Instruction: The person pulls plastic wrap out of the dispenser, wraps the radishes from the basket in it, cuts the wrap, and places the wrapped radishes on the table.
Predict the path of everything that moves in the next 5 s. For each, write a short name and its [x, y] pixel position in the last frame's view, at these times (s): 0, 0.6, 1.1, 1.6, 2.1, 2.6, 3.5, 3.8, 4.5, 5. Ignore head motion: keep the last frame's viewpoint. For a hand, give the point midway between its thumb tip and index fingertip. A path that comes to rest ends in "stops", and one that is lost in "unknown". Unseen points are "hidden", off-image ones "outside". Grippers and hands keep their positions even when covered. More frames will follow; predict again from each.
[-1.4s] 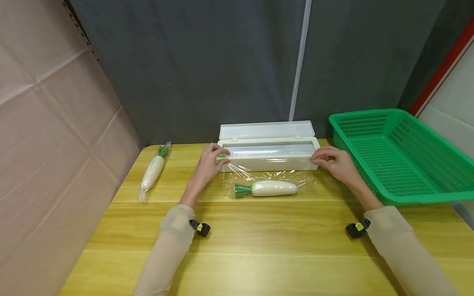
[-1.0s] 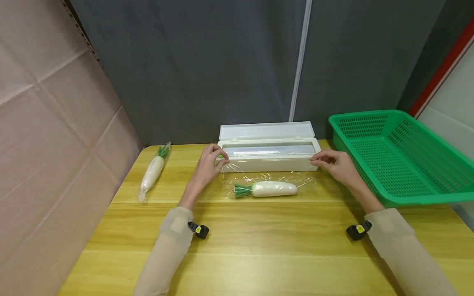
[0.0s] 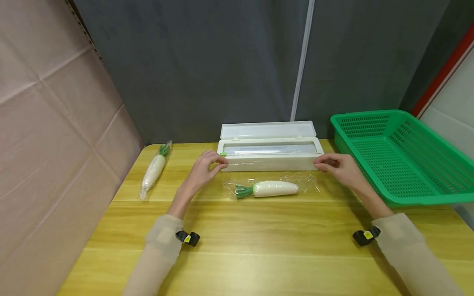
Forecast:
white radish with green top: [271, 189] [271, 189] [271, 189] [271, 189] [271, 189] [271, 189] [271, 189] [271, 189] [270, 185] [269, 176]
sheet of clear plastic wrap: [271, 178] [271, 182] [272, 184] [272, 186] [271, 186] [272, 186] [271, 187] [272, 187] [270, 185] [269, 176]
left hand: [226, 165] [226, 178] [227, 191] [230, 198] [228, 196] [230, 197] [239, 185] [238, 190] [233, 187] [231, 184]
right hand: [317, 164] [319, 173] [319, 183] [316, 189] [313, 191] [312, 184] [305, 181] [304, 188] [307, 182] [308, 169]

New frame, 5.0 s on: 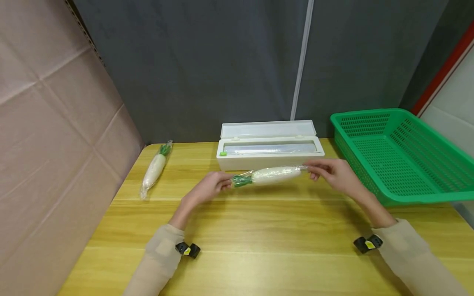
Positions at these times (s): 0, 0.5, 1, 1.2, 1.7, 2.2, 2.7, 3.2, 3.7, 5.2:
white radish with green top: [270, 175] [271, 165] [269, 164] [269, 164] [269, 163] [267, 162] [269, 159] [272, 167] [273, 157] [246, 147]
sheet of clear plastic wrap: [270, 175] [271, 165] [269, 164] [269, 164] [269, 163] [267, 162] [269, 159] [272, 167] [272, 156] [246, 147]
left hand: [232, 183] [233, 173] [227, 165] [226, 164] [227, 164] [226, 161] [229, 157] [234, 155] [233, 147] [248, 146]
right hand: [308, 168] [313, 163] [313, 160] [315, 159] [312, 163] [310, 165] [305, 159] [290, 178] [289, 172] [261, 164]

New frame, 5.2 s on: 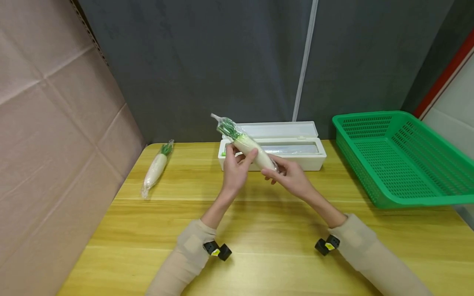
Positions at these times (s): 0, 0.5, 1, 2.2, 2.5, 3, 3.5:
white radish with green top: [248, 147] [235, 144] [221, 144] [192, 152] [189, 158] [183, 164] hidden
sheet of clear plastic wrap: [248, 147] [235, 144] [221, 144] [192, 154] [189, 158] [183, 164] hidden
left hand: [250, 146] [234, 140] [220, 139] [193, 149] [189, 155] [181, 163] unknown
right hand: [262, 165] [264, 168] [269, 167] [290, 168] [294, 170] [298, 170] unknown

